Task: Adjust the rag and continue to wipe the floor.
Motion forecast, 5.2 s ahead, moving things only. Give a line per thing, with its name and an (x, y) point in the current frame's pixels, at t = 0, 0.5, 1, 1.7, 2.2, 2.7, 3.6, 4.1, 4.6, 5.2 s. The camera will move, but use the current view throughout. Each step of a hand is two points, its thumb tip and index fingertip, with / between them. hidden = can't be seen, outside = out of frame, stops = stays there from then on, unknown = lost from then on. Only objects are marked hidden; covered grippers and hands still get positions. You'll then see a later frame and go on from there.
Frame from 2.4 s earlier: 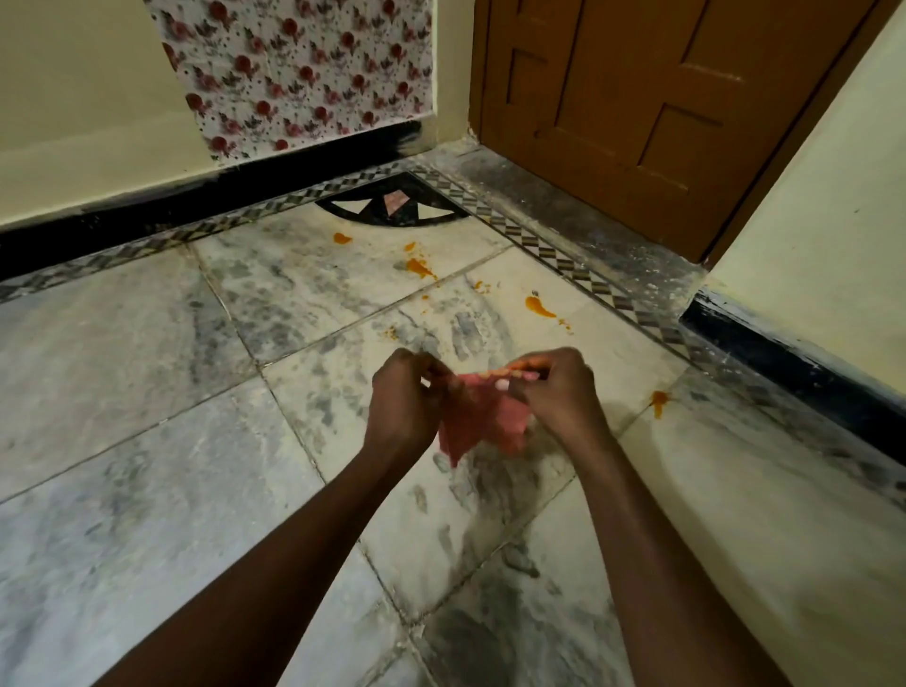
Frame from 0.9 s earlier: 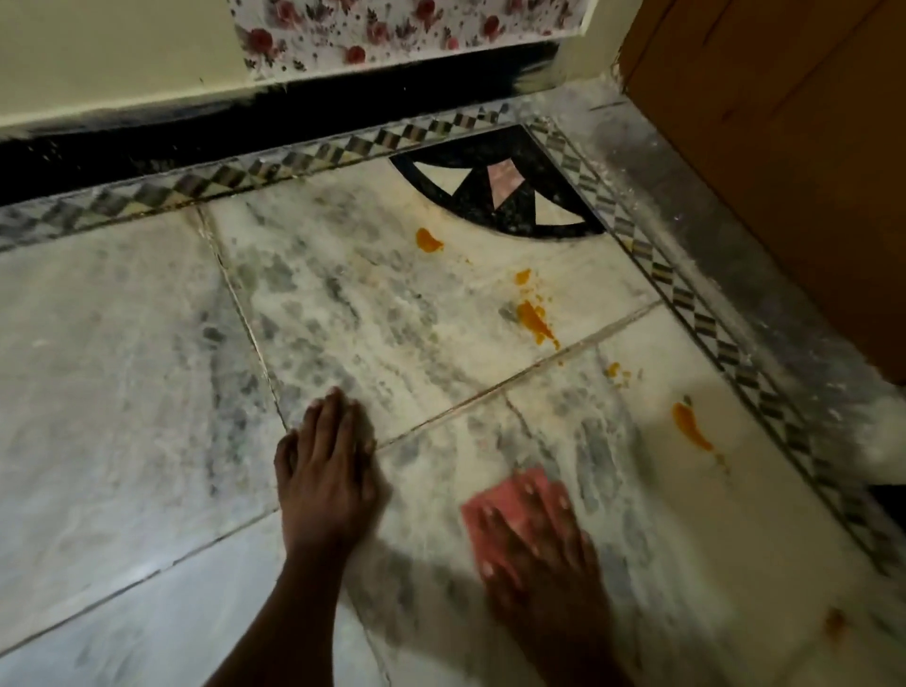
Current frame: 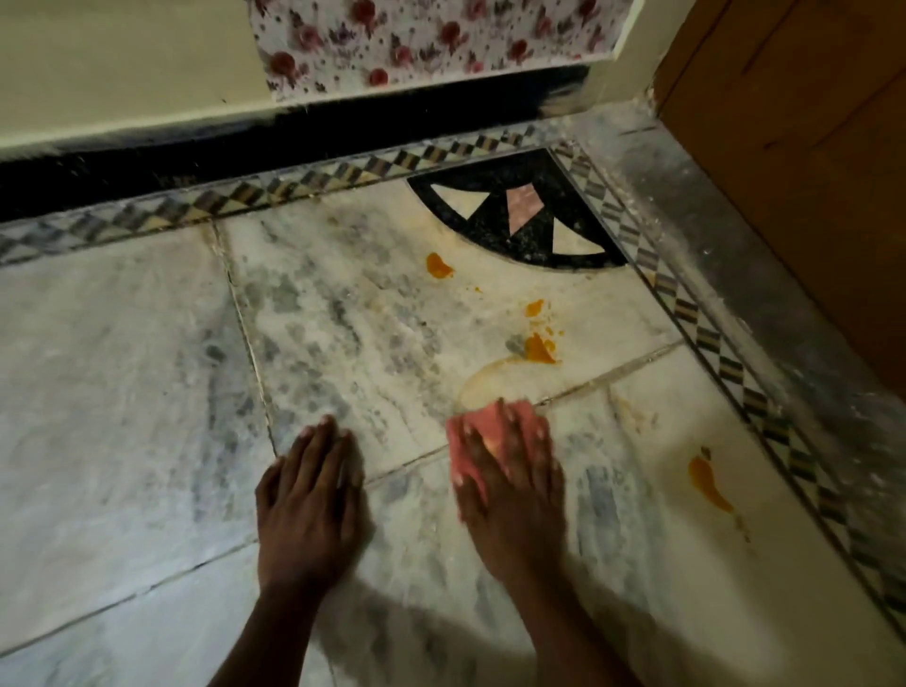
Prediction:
pink cleaning rag: (493, 443) (502, 422) (465, 395) (551, 324) (510, 296) (452, 245) (457, 206) (467, 192) (458, 185) (352, 203)
left hand: (350, 485)/(340, 433) (356, 486)/(347, 435) (346, 339)/(328, 306) (345, 340)/(327, 306) (344, 338)/(327, 304) (343, 339)/(324, 304) (344, 337)/(317, 299) (344, 342)/(318, 306) stops
right hand: (463, 476)/(473, 423) (480, 452)/(483, 404) (447, 431)/(447, 383) (525, 331)/(547, 306) (478, 308)/(500, 280) (420, 257)/(438, 227) (420, 212)/(436, 185) (430, 198)/(450, 174) (431, 192)/(443, 164) (339, 226)/(334, 186)

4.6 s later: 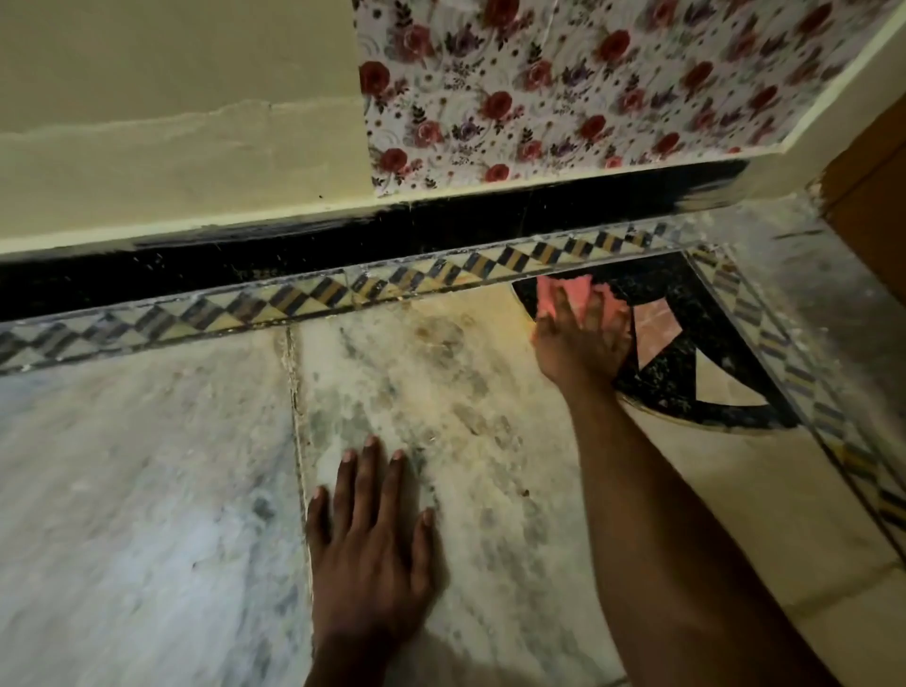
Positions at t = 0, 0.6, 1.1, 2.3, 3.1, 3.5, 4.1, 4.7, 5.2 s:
pink cleaning rag: (579, 302) (449, 319) (485, 342) (639, 432) (594, 404) (734, 456) (769, 648) outside outside
left hand: (421, 514)/(393, 454) (424, 516)/(395, 456) (422, 517)/(393, 455) (424, 515)/(395, 454) (427, 517)/(397, 452) (432, 526)/(399, 461) outside/(651, 606) outside/(686, 639) outside/(689, 645)
right hand: (544, 308)/(561, 273) (429, 346)/(430, 297) (469, 369)/(471, 319) (616, 448)/(630, 403) (570, 428)/(578, 376) (679, 462)/(706, 420) outside/(745, 612) outside outside

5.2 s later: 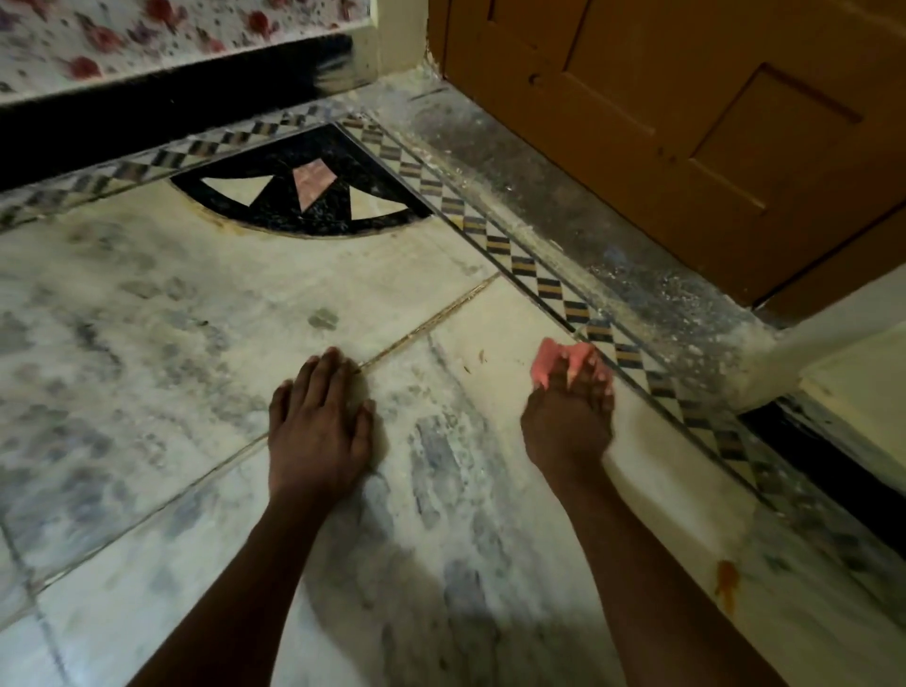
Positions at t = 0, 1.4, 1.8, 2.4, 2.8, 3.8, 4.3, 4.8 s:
pink cleaning rag: (569, 368) (532, 384) (565, 349) (491, 348) (588, 361) (671, 516) (674, 577) (698, 583)
left hand: (366, 404)/(346, 363) (413, 460)/(387, 411) (415, 457)/(390, 408) (409, 458)/(388, 411) (413, 461)/(392, 410) (508, 533)/(477, 466) stops
right hand: (541, 392)/(573, 352) (497, 392)/(525, 349) (524, 354)/(556, 318) (457, 372)/(467, 322) (542, 370)/(566, 331) (625, 539)/(639, 477) (646, 621)/(636, 547) (672, 620)/(672, 549)

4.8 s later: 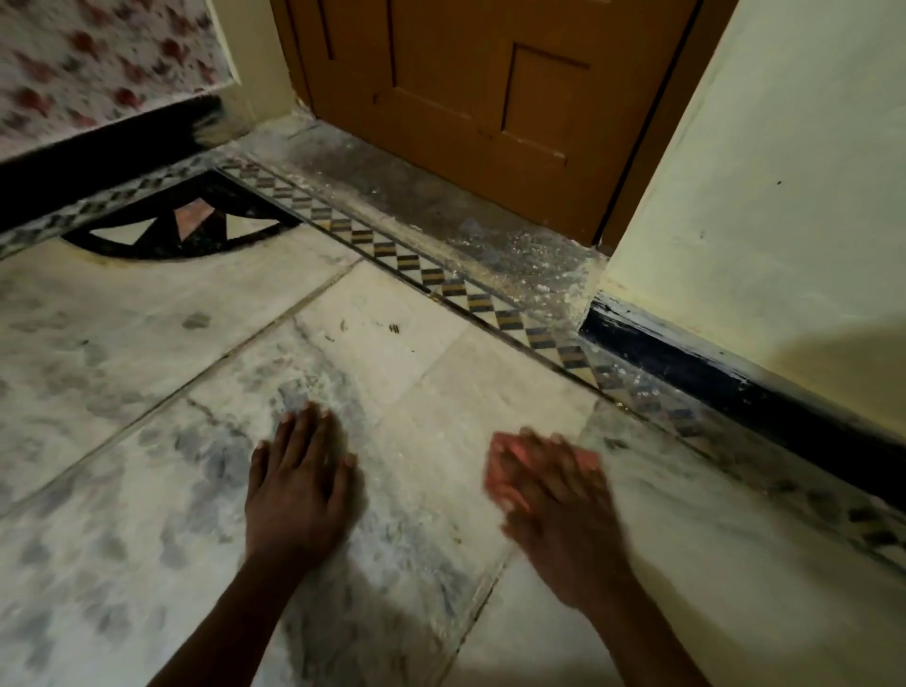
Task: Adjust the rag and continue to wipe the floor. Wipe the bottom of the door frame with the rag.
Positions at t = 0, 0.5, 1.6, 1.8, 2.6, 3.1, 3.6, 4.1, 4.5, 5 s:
pink cleaning rag: (535, 469) (581, 476) (400, 406) (291, 504) (250, 483) hidden hidden hidden hidden hidden
left hand: (349, 458)/(326, 410) (346, 459)/(325, 413) (191, 538)/(169, 495) (188, 541)/(158, 501) (148, 551)/(120, 514) unknown
right hand: (516, 506)/(512, 447) (549, 499)/(554, 447) (356, 427)/(373, 379) (278, 561)/(249, 503) (240, 442)/(237, 431) unknown

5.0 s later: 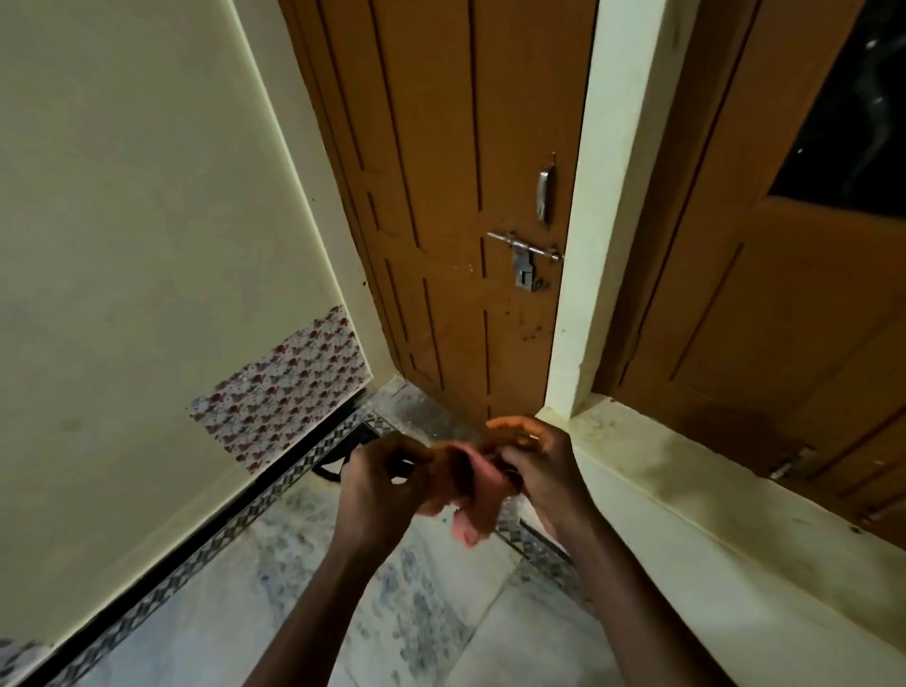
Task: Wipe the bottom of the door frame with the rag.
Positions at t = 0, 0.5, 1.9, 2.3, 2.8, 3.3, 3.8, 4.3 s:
pink cleaning rag: (467, 486) (450, 530) outside (473, 604) (527, 498) (508, 457) (561, 431) (624, 418)
left hand: (427, 467)/(432, 461) (405, 456)/(415, 434) outside/(290, 667) (434, 562)/(432, 562) (489, 481)/(497, 466) (471, 444)/(482, 427) (545, 415)/(524, 386) (599, 406)/(613, 393)
right hand: (496, 450)/(487, 429) (438, 521)/(442, 489) outside/(419, 633) (484, 583)/(499, 554) (539, 497)/(550, 477) (528, 456)/(533, 444) (581, 404)/(594, 403) (639, 425)/(649, 391)

